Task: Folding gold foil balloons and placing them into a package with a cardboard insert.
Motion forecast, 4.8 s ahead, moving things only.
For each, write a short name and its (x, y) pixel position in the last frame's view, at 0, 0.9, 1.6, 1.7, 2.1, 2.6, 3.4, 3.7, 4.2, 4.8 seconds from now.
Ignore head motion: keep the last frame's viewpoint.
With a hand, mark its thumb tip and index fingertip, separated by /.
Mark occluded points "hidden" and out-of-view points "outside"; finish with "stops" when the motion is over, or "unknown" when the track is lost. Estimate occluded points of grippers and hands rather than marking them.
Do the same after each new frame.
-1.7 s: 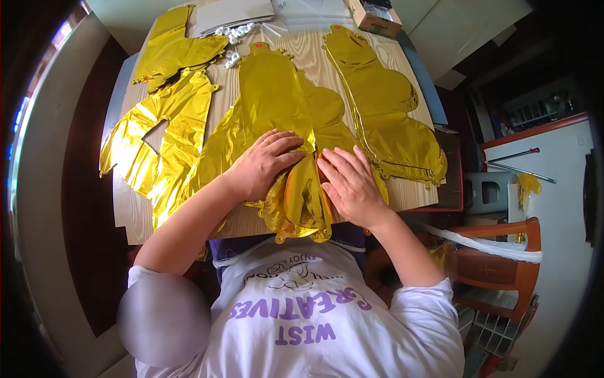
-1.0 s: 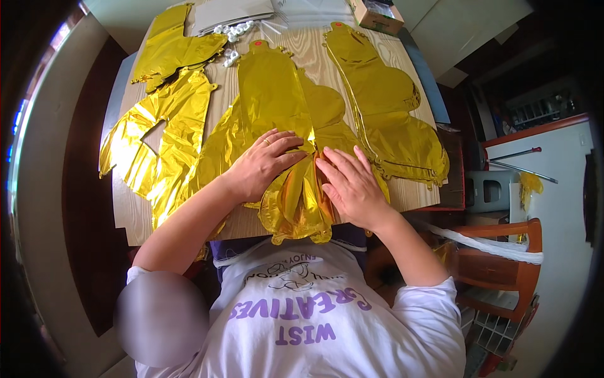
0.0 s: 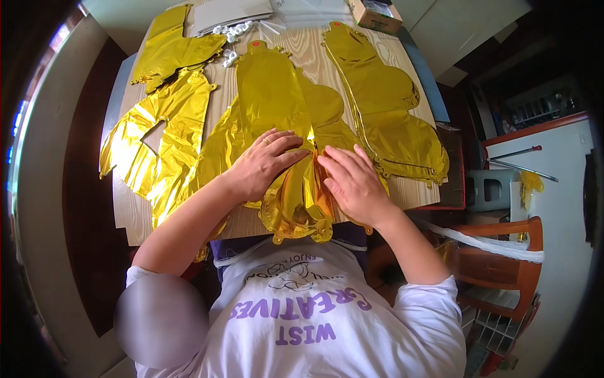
left hand: (281, 179)/(307, 150) (278, 172)/(301, 151) (280, 173)/(302, 151) (278, 176)/(304, 151) (277, 174)/(304, 149) (291, 169)/(300, 153) (304, 184)/(311, 170) (303, 186)/(315, 168) (296, 195)/(312, 162) (293, 195)/(310, 164)
right hand: (326, 182)/(323, 157) (319, 152)/(322, 145) (330, 169)/(330, 154) (329, 196)/(330, 167) (304, 231)/(305, 200) (327, 217)/(335, 205) (343, 200)/(352, 198) (331, 205)/(338, 199) (335, 207)/(332, 187) (327, 192)/(319, 169)

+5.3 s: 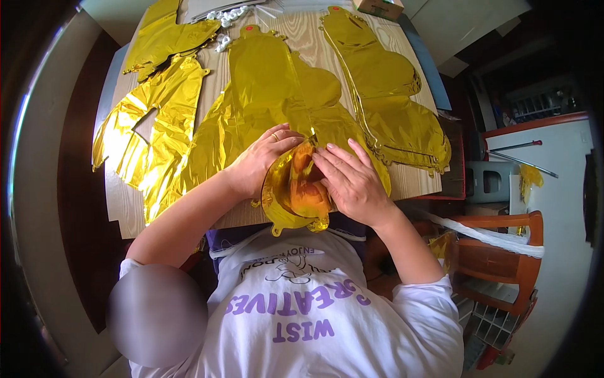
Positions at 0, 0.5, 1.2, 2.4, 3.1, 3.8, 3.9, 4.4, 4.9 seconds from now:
left hand: (291, 185)/(307, 149) (292, 184)/(309, 150) (291, 184)/(309, 154) (305, 166)/(319, 151) (306, 166)/(319, 151) (307, 170)/(319, 152) (306, 170)/(318, 152) (300, 169)/(316, 153) (300, 173)/(318, 152)
right hand: (326, 180)/(317, 155) (327, 184)/(318, 161) (327, 184)/(317, 162) (324, 194)/(319, 172) (326, 185)/(324, 170) (329, 221)/(326, 199) (328, 221)/(324, 199) (327, 222)/(322, 198) (390, 10)/(391, 12)

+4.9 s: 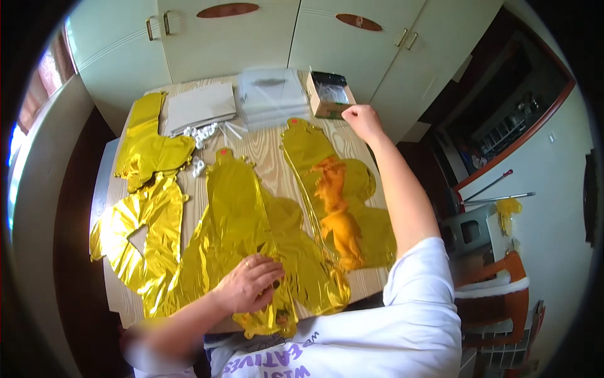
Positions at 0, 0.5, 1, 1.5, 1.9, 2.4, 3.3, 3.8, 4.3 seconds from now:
left hand: (271, 289)/(283, 271) (272, 293)/(282, 276) (270, 292)/(280, 276) (273, 290)/(282, 277) (271, 289)/(282, 275) (248, 258)/(252, 243) (250, 246)/(251, 229) unknown
right hand: (342, 115)/(343, 116) (325, 88)/(326, 87) (349, 86)/(348, 91) (357, 120)/(353, 121) (308, 247)/(307, 241) (298, 228)/(302, 219) (282, 217)/(277, 204) (275, 230)/(267, 214) (273, 232)/(266, 214)

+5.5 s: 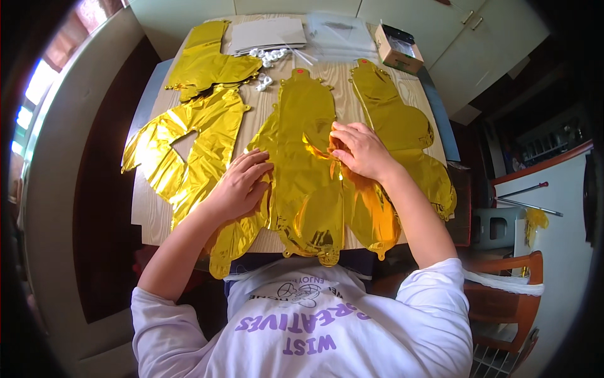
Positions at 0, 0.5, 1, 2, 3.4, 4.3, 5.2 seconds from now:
gold foil letter balloon: (306, 163) (305, 168) (302, 176) (305, 180) (298, 181) stops
left hand: (263, 185)/(270, 165) (263, 182)/(271, 162) (260, 184)/(269, 160) (311, 207)/(317, 166) (297, 204)/(313, 166) (282, 206)/(303, 164) (284, 158)/(291, 132)
right hand: (336, 153)/(335, 134) (334, 155)/(333, 136) (329, 165)/(327, 145) (351, 167)/(358, 153) (322, 252)/(323, 210) (329, 190)/(331, 165) (325, 193)/(327, 166)

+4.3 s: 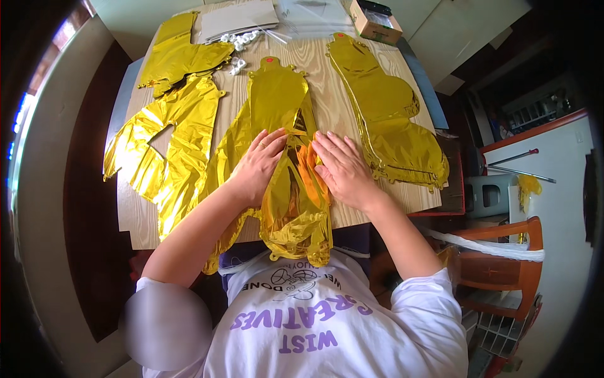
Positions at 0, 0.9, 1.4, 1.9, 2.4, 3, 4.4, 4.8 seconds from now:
gold foil letter balloon: (283, 159) (282, 158) (282, 156) (283, 158) (284, 157) (281, 158) (268, 169) (284, 164)
left hand: (269, 189)/(287, 144) (265, 139)/(271, 111) (308, 119)/(314, 107) (311, 120)/(316, 104) (311, 121)/(316, 106) (309, 120)/(313, 105) (238, 243)/(241, 240) (254, 216)/(255, 200)
right hand: (317, 168)/(315, 141) (312, 171)/(312, 143) (311, 172)/(312, 143) (331, 211)/(324, 184) (335, 228)/(328, 212) (315, 170)/(312, 147) (310, 155)/(307, 133) (310, 151)/(306, 134)

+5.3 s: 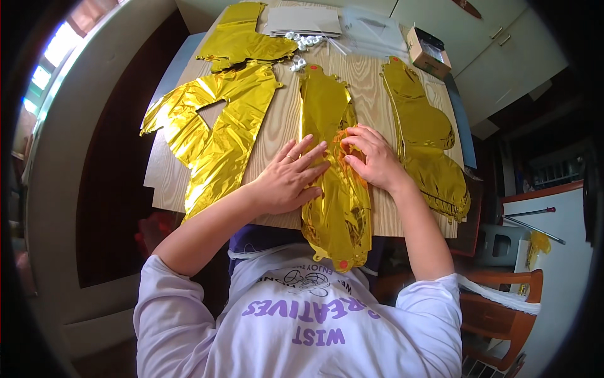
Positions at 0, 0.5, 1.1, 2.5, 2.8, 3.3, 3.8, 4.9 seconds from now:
gold foil letter balloon: (332, 163) (329, 160) (322, 164) (346, 163) (342, 160) stops
left hand: (318, 190)/(325, 157) (304, 176)/(308, 147) (293, 158)/(296, 131) (317, 138)/(320, 118) (312, 123)/(316, 105) (309, 167)/(319, 151) (311, 189)/(320, 149) (308, 164)/(312, 135)
right hand: (349, 158)/(348, 142) (347, 156)/(346, 141) (305, 219)/(293, 204) (308, 213)/(309, 191) (313, 210)/(312, 184) (374, 197)/(375, 181) (372, 200)/(371, 182) (307, 230)/(307, 205)

